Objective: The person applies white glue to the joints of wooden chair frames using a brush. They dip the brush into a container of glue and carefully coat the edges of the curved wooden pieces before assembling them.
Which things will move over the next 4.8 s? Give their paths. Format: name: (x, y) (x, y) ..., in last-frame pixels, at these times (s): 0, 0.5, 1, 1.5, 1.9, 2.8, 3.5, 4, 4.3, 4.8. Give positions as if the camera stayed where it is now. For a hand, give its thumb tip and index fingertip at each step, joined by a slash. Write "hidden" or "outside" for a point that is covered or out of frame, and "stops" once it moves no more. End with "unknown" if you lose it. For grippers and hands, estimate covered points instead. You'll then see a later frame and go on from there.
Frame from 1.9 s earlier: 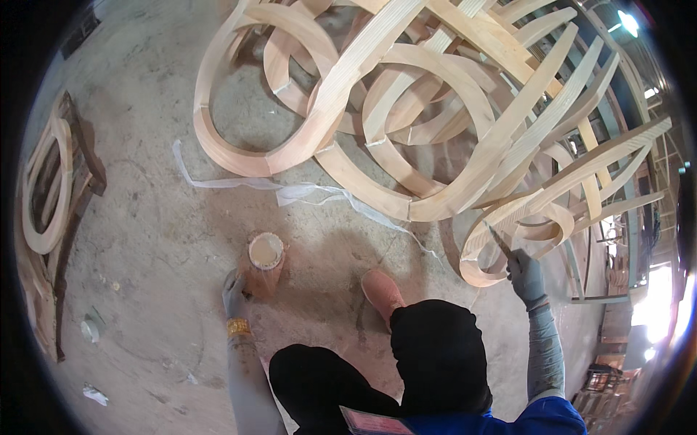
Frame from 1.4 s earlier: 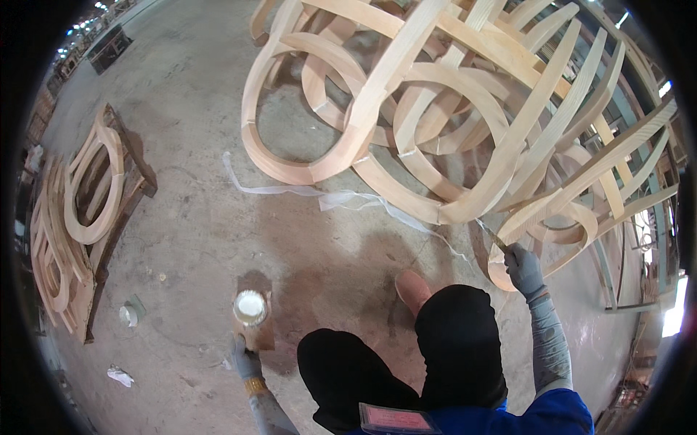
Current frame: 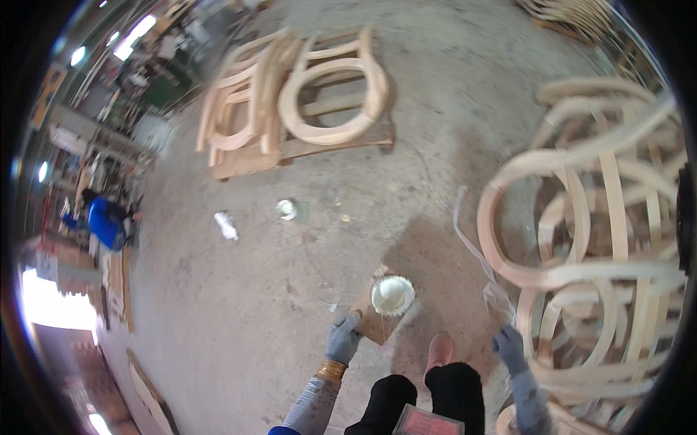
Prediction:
white glue cup on a wooden board: (388, 300) (244, 327) (123, 257) (206, 106) outside outside outside outside (297, 0) (297, 17)
wooden-handled glue brush: (495, 323) (476, 295) (344, 226) outside outside outside outside outside outside (276, 9)
left hand: (359, 317)/(361, 308) (221, 355)/(225, 350) (111, 287)/(118, 274) (184, 131)/(192, 126) (290, 9)/(297, 10) outside outside outside outside (306, 8)/(308, 14)
right hand: (500, 332)/(501, 338) (482, 317)/(481, 318) (361, 244)/(361, 249) outside outside outside outside outside outside (273, 9)/(274, 10)

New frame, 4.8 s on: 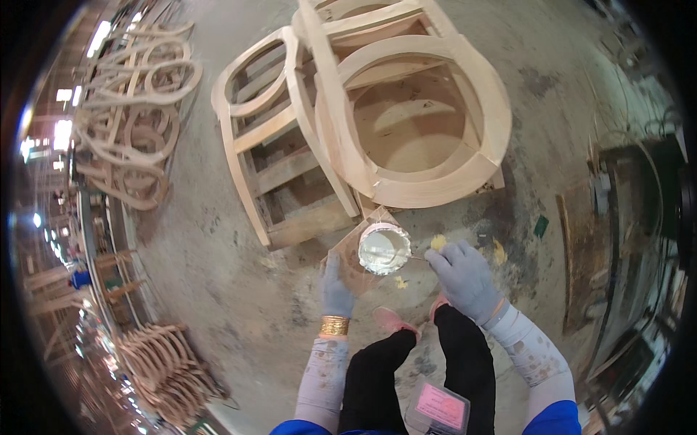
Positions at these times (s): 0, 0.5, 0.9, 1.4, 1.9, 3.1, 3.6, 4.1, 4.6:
white glue cup on a wooden board: (377, 249) (368, 243) (360, 256) (347, 263) (345, 263) (318, 254) (299, 256) (313, 250) (326, 235)
wooden-handled glue brush: (419, 258) (398, 219) (382, 201) (377, 198) (375, 199) (350, 256) (338, 249) (357, 246) (360, 242)
left hand: (334, 256)/(342, 246) (335, 244)/(342, 238) (333, 264)/(341, 259) (323, 276)/(328, 268) (321, 274)/(326, 267) (298, 257)/(302, 249) (280, 259)/(283, 251) (284, 254)/(290, 246) (297, 245)/(305, 237)
right hand: (441, 272)/(426, 251) (428, 232)/(408, 220) (399, 204)/(391, 198) (386, 200)/(387, 195) (381, 200)/(384, 197) (367, 261)/(353, 251) (355, 257)/(344, 245) (370, 256)/(366, 242) (377, 258)/(370, 242)

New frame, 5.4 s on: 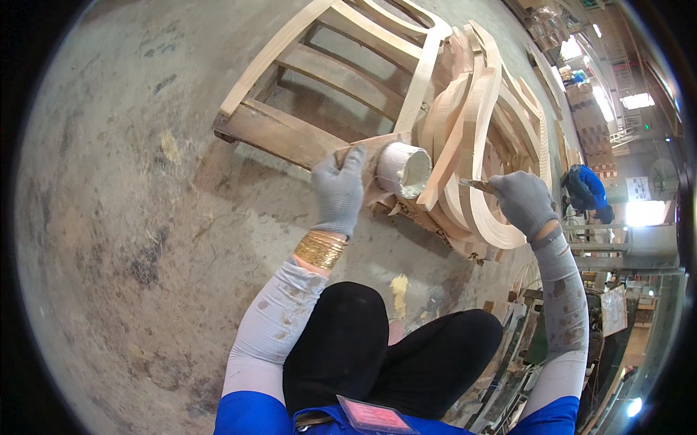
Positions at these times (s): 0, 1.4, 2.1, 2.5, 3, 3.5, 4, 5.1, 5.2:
white glue cup on a wooden board: (394, 169) (334, 172) (348, 168) (356, 170) (363, 168) (424, 175) (454, 174) (441, 188) (441, 188)
wooden-handled glue brush: (482, 186) (495, 187) (482, 192) (483, 186) (470, 186) (483, 201) (481, 206) (491, 195) (489, 194)
left hand: (358, 145)/(360, 153) (283, 162)/(289, 163) (298, 163)/(300, 158) (310, 166)/(309, 160) (323, 167)/(317, 158) (394, 162)/(385, 160) (430, 156)/(419, 153) (414, 166)/(410, 171) (415, 165)/(411, 171)
right hand: (504, 191)/(501, 191) (514, 195)/(510, 191) (498, 201)/(492, 194) (497, 193)/(493, 186) (487, 192)/(483, 186) (501, 210)/(500, 204) (493, 216)/(487, 209) (508, 208)/(503, 199) (506, 206)/(501, 197)

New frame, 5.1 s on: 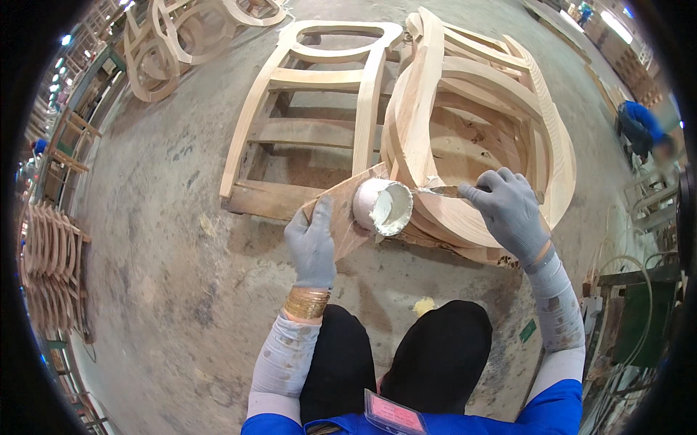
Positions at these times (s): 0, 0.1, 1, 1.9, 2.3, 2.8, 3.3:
white glue cup on a wooden board: (371, 208) (371, 208) (293, 224) (250, 239) (255, 231) (279, 217) (290, 211)
wooden-handled glue brush: (449, 191) (447, 191) (429, 186) (419, 189) (448, 189) (454, 193) (451, 195)
left hand: (323, 200)/(332, 203) (323, 199)/(333, 203) (247, 226)/(260, 224) (213, 246)/(224, 242) (214, 240)/(224, 234) (226, 231)/(238, 224) (232, 229)/(241, 218)
right hand: (481, 199)/(469, 190) (478, 198)/(466, 189) (453, 187)/(451, 182) (437, 185)/(441, 180) (477, 191)/(466, 187) (485, 201)/(470, 194) (474, 201)/(465, 194)

